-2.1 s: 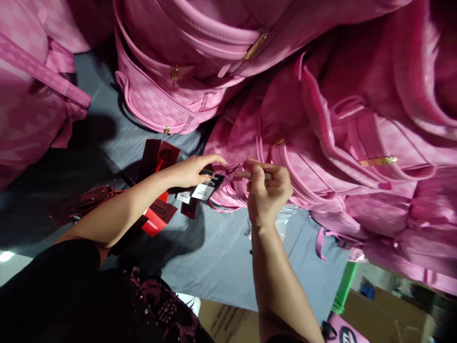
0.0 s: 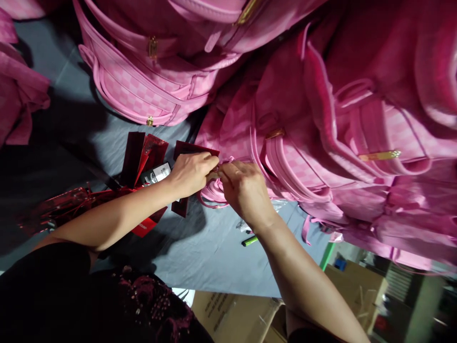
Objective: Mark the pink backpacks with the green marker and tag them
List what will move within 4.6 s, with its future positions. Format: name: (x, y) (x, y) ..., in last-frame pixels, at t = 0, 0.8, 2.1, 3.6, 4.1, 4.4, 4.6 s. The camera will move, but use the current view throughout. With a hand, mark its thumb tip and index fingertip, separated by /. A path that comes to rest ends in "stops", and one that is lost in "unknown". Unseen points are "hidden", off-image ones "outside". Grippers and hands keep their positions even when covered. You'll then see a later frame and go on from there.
red and black hang tag: hidden hidden hidden (106, 185) (103, 164) (135, 169) (168, 207)
bunch of shiny red tags: (64, 208) (64, 208) (64, 208) hidden (99, 198) (106, 201) (84, 203)
left hand: (215, 170)/(209, 172) (206, 174)/(211, 178) (208, 170)/(213, 175) unknown
right hand: (221, 170)/(219, 180) (221, 172)/(220, 176) (221, 171)/(223, 171) (98, 194)/(101, 189) (114, 196)/(115, 192) (139, 200)/(137, 201) (182, 200)/(178, 202)

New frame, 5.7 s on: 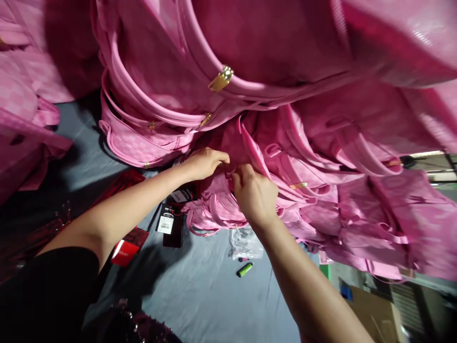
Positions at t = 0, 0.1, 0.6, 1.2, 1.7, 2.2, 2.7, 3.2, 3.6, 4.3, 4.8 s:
red and black hang tag: (202, 179) (202, 180) (200, 185) (198, 189) (199, 191) (201, 192) (201, 197) (208, 181) (213, 167) hidden hidden
left hand: (220, 161)/(228, 166) (223, 163)/(230, 168) (220, 163)/(226, 168) (208, 179)/(218, 165) (226, 169)/(227, 172) (223, 173)/(225, 179) (220, 176)/(222, 175) (217, 178)/(216, 186) (214, 178)/(219, 183) (220, 178)/(224, 180) (222, 177)/(223, 179)
right hand: (237, 174)/(241, 172) (236, 175)/(240, 177) (234, 174)/(235, 172) (248, 165)/(248, 167) (234, 169)/(233, 172) (234, 175)/(229, 178) (229, 179)/(225, 185) (227, 179)/(224, 183) (229, 179)/(231, 176) (238, 177)/(241, 173) (240, 178)/(243, 175)

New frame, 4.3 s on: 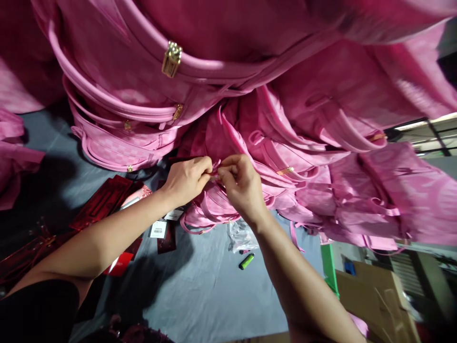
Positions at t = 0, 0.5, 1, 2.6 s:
small stack of pink backpacks: (336, 110) (336, 110) (336, 110) (324, 82)
left hand: (204, 174)/(208, 175) (205, 173)/(207, 175) (205, 172)/(207, 175) (229, 224)/(241, 216)
right hand: (220, 171)/(222, 166) (221, 171)/(224, 168) (220, 172)/(224, 169) (273, 165)/(279, 154)

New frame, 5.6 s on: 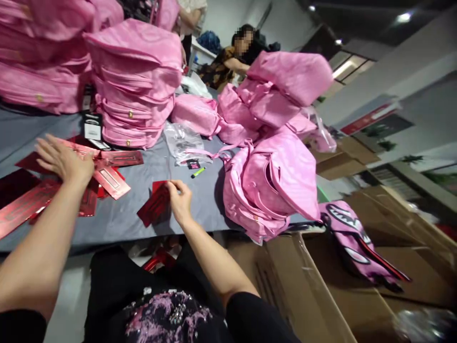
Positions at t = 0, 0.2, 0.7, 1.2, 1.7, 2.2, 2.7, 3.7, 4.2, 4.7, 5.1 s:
red and black hang tag: (155, 203) (182, 212) (178, 211) (178, 205) (183, 203) (189, 207) (216, 226) (219, 211) (223, 211) (230, 214) (225, 215)
bunch of shiny red tags: (61, 181) (80, 176) stops
left hand: (98, 148)/(76, 126) (179, 191)/(180, 183) (210, 203)/(221, 198) (210, 203)/(221, 201) (214, 205)/(227, 205) (221, 207)/(231, 210) (230, 216)/(232, 211) (208, 198)/(210, 198) (220, 197)/(220, 199) (235, 199)/(235, 202) (233, 206)/(233, 209)
right hand: (167, 182)/(162, 183) (194, 204)/(188, 206) (236, 211)/(233, 200) (235, 211)/(232, 207) (238, 217)/(240, 211) (237, 213)/(236, 212) (243, 205)/(240, 204) (237, 208)/(231, 207) (235, 206)/(230, 206) (243, 206)/(237, 204) (242, 207)/(237, 209)

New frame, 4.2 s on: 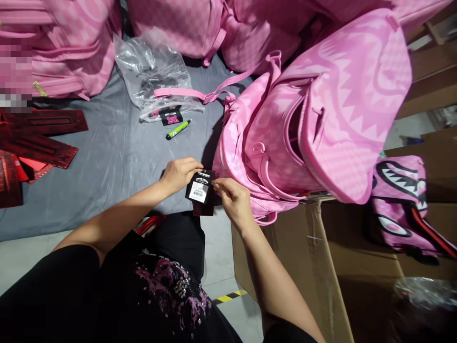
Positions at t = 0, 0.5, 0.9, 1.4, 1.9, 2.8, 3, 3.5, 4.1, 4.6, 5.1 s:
red and black hang tag: (201, 190) (206, 197) (199, 198) (205, 208) (203, 209) (196, 218) (201, 216) (210, 221) (227, 218) (218, 211) (214, 211)
left hand: (201, 170)/(203, 171) (217, 176)/(218, 179) (215, 185)/(216, 188) (211, 190)/(212, 193) (214, 195)/(209, 197) (212, 196)/(215, 190) (213, 198)/(214, 192) (231, 200)/(229, 197) (244, 203)/(241, 200) (216, 194)/(216, 196) (225, 195)/(223, 192)
right hand: (217, 185)/(210, 184) (228, 186)/(220, 181) (226, 188)/(219, 190) (220, 195)/(215, 197) (221, 196)/(216, 201) (218, 195)/(220, 192) (221, 193)/(223, 187) (239, 197)/(234, 191) (255, 197)/(251, 193) (231, 190)/(227, 190) (233, 188)/(231, 185)

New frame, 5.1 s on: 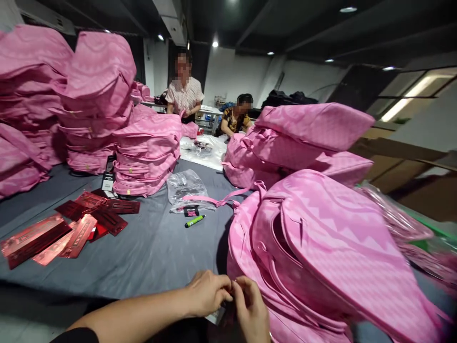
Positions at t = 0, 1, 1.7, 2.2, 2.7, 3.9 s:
red and black hang tag: hidden hidden (95, 197) (140, 215) (193, 246) (233, 257)
left hand: (229, 294)/(229, 292) (113, 212)/(117, 210) (95, 199)/(91, 193) (116, 197)/(107, 186) (221, 231)/(226, 236) (243, 241)/(249, 238)
right hand: (235, 283)/(235, 282) (201, 253)/(199, 249) (102, 201)/(102, 203) (144, 206)/(143, 208) (254, 247)/(249, 239) (274, 250)/(275, 251)

